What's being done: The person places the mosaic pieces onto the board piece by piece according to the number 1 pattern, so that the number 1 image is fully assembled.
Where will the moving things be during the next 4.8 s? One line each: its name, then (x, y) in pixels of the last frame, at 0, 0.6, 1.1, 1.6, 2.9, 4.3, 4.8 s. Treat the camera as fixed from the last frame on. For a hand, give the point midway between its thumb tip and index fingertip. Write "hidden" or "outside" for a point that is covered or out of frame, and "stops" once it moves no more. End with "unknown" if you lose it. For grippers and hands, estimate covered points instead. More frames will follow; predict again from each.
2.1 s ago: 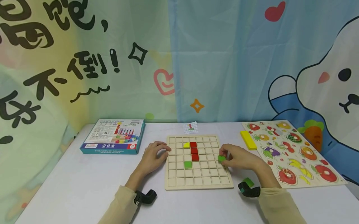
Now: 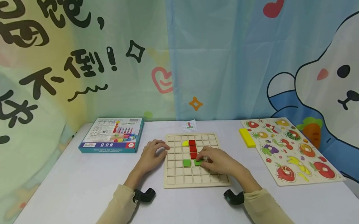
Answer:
green square mosaic tile: (246, 181) (246, 181) (246, 181) (246, 181) (246, 181) (244, 177) (240, 172)
right hand: (202, 162) (201, 162) (200, 162) (199, 163) (232, 165) (243, 176) (240, 170)

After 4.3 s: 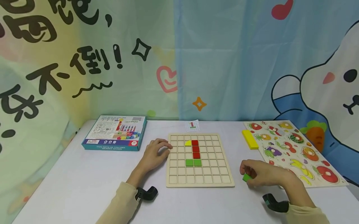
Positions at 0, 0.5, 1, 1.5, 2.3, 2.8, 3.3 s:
green square mosaic tile: (247, 178) (243, 173) (236, 166) (231, 163) (218, 162) (210, 163) (207, 163)
right hand: (245, 177) (242, 172) (237, 164) (233, 162) (220, 160) (212, 161) (209, 163)

